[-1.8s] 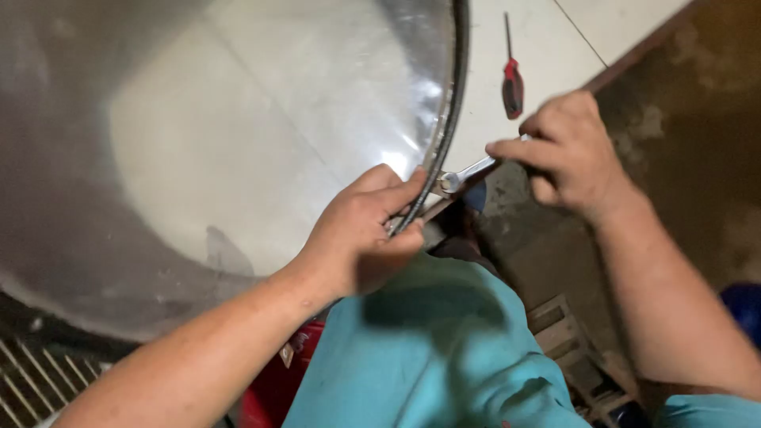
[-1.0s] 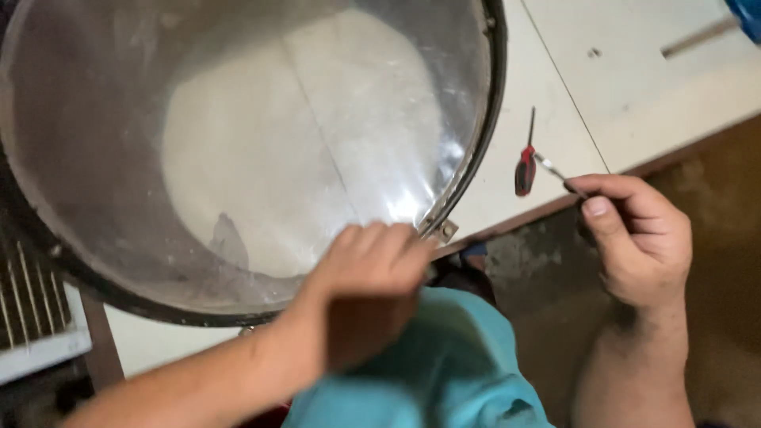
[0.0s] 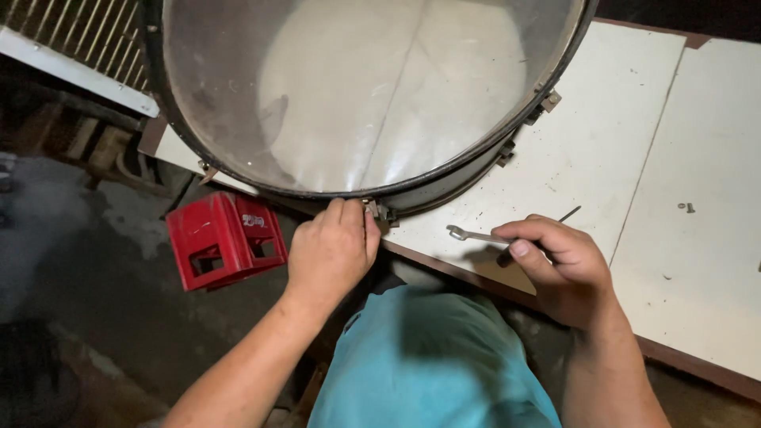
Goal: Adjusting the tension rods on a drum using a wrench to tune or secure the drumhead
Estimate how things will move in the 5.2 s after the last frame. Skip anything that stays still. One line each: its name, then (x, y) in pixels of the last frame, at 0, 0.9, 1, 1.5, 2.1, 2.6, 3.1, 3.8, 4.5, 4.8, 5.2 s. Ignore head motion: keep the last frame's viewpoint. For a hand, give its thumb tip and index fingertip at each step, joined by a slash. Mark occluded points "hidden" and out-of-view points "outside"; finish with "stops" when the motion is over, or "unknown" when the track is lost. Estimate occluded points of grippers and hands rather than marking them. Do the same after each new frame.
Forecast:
small silver wrench: (493, 239) (473, 254) (470, 235) (375, 244) (344, 232) (351, 224) (347, 224) (361, 243) (401, 237) (434, 242) (382, 249)
left hand: (369, 219)/(358, 217) (366, 211)/(358, 214) (371, 214)/(361, 212) (385, 254)/(400, 238) (332, 235)/(347, 235) (343, 225)/(353, 232) (341, 223)/(349, 234) (358, 250)/(360, 242) (407, 244)/(405, 242) (432, 233)/(438, 236) (382, 259)/(390, 250)
right hand: (514, 239)/(495, 236) (493, 261)/(477, 253) (488, 250)/(477, 236) (421, 288)/(384, 255) (472, 90)/(442, 82) (465, 105)/(438, 99) (466, 107)/(434, 108) (466, 111)/(437, 109) (470, 119)/(435, 117) (464, 121)/(432, 123) (472, 124)/(437, 125)

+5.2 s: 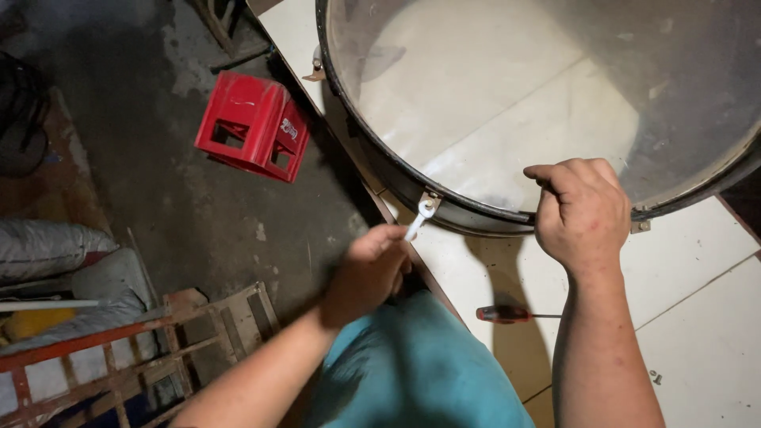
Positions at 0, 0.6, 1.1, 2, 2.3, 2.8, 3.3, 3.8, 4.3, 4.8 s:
small silver wrench: (408, 237) (398, 219) (408, 229) (456, 270) (426, 249) (400, 233) (391, 231) (393, 230) (426, 234) (437, 243)
left hand: (403, 245)/(413, 242) (394, 218)/(405, 217) (402, 227)/(412, 244) (441, 282)/(447, 279) (401, 205)/(433, 174) (407, 193)/(432, 175) (406, 192)/(444, 172) (409, 194)/(440, 178) (413, 191)/(439, 176) (406, 194)/(443, 171)
right hand: (560, 194)/(530, 173) (562, 192)/(532, 171) (563, 193)/(533, 172) (465, 284)/(453, 272) (427, 261)/(422, 277) (387, 244)/(396, 240) (377, 240)/(387, 235) (380, 239)/(389, 235) (425, 247)/(415, 254) (434, 249)/(439, 253)

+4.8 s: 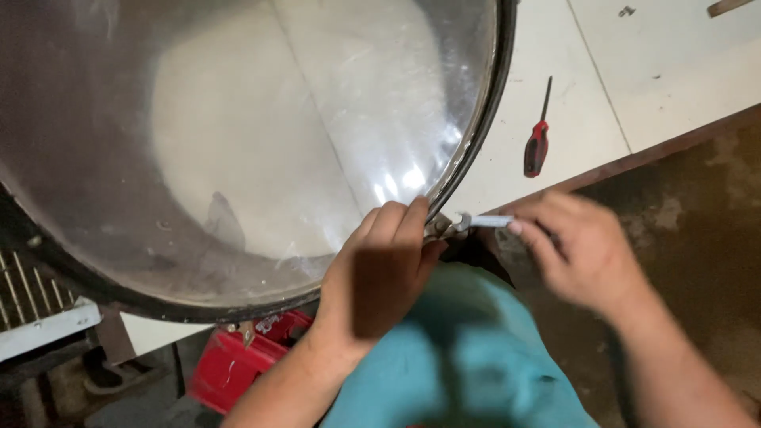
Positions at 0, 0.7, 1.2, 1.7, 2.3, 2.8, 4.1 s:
small silver wrench: (502, 221) (479, 249) (482, 227) (476, 196) (478, 251) (470, 256) (470, 255)
left hand: (441, 249)/(425, 201) (439, 240)/(421, 198) (440, 231)/(422, 208) (446, 233)/(418, 208) (449, 249)/(423, 201) (442, 241)/(422, 202) (432, 225)/(414, 206)
right hand: (512, 228)/(512, 221) (491, 257)/(483, 252) (497, 231)/(496, 227) (482, 190)/(486, 179) (491, 262)/(483, 249) (484, 272)/(479, 253) (481, 271)/(470, 243)

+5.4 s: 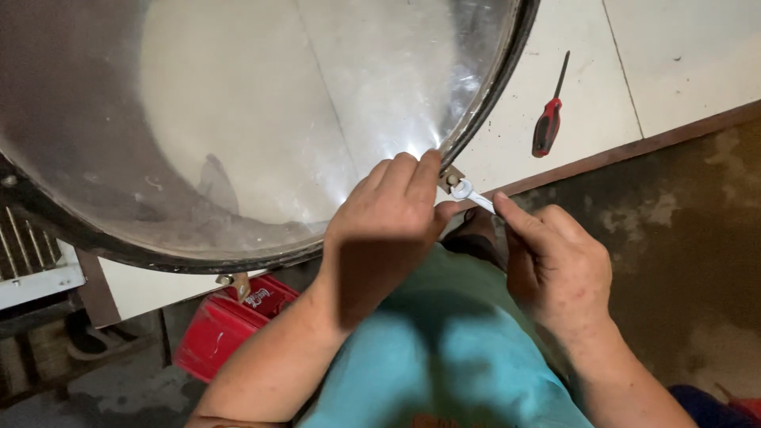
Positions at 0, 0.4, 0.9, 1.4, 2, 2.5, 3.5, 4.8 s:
small silver wrench: (492, 208) (478, 214) (463, 220) (478, 153) (490, 203) (485, 210) (481, 215) (597, 88)
left hand: (472, 201)/(432, 152) (452, 202)/(429, 151) (439, 183)/(432, 151) (426, 178)/(427, 155) (460, 188)/(432, 150) (453, 192)/(433, 149) (452, 195)/(434, 161) (454, 168)/(446, 189)
right hand: (525, 225)/(501, 199) (502, 254)/(489, 212) (477, 258)/(470, 215) (494, 152)/(482, 135) (528, 225)/(498, 198) (513, 241)/(493, 204) (500, 242)/(492, 209) (634, 79)/(602, 77)

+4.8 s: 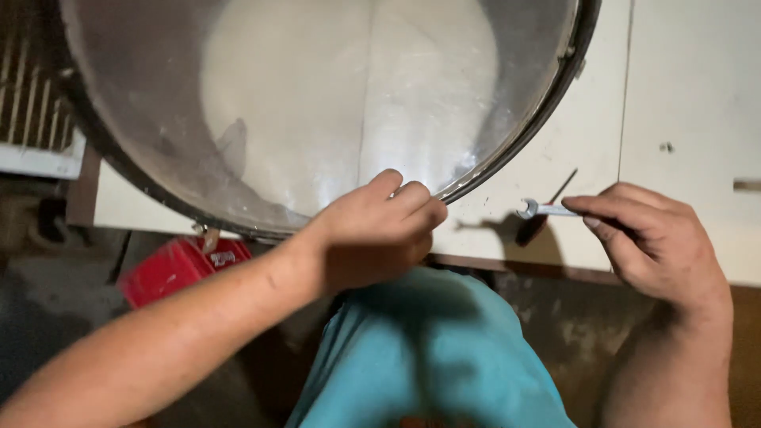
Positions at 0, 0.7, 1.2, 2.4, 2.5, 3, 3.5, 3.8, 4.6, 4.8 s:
small silver wrench: (564, 210) (587, 160) (458, 181) (458, 178) (457, 182) (427, 198) (429, 198) (431, 199) (439, 199) (460, 212)
left hand: (423, 222)/(411, 236) (427, 270)/(419, 263) (432, 242)/(437, 228) (434, 270)/(432, 234) (438, 268)/(441, 234) (433, 253)/(447, 247) (436, 224)/(444, 232) (423, 236)/(392, 254) (411, 209)/(387, 202) (406, 210)/(381, 198)
right hand: (592, 216)/(570, 204) (624, 170)/(588, 155) (490, 166)/(467, 179) (481, 159)/(461, 166) (478, 166)/(462, 173) (464, 196)/(472, 207) (457, 229)/(475, 200) (474, 201)/(492, 175) (513, 173)/(491, 211) (522, 230)/(559, 214)

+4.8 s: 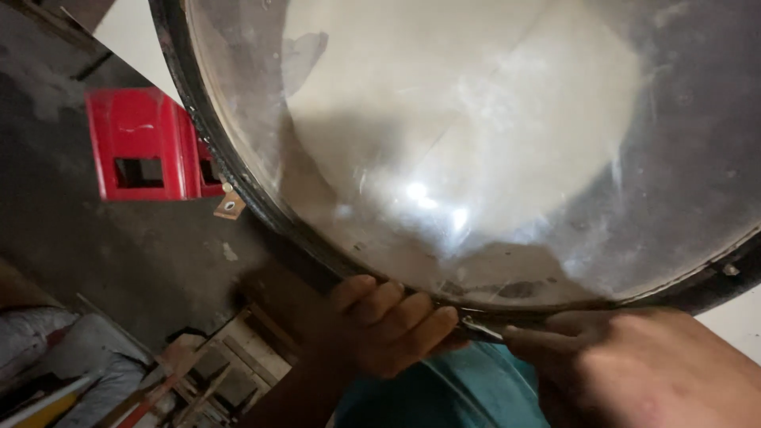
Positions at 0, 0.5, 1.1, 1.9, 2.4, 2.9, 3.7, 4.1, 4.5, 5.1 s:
small silver wrench: (499, 336) (511, 338) (545, 289) (466, 318) (512, 312) (502, 331) (512, 309) (538, 311) (493, 328) (511, 316)
left hand: (466, 340)/(450, 310) (454, 328)/(442, 300) (468, 341)/(444, 308) (442, 331)/(445, 312) (464, 343)/(442, 310) stops
right hand: (552, 414)/outside (560, 370)/(520, 332) (574, 350)/(536, 301) (518, 382)/outside (571, 316)/(516, 310) (567, 349)/(492, 312) (582, 314)/(530, 315) (559, 365)/(537, 317) (551, 405)/(517, 329) (587, 344)/(522, 318)

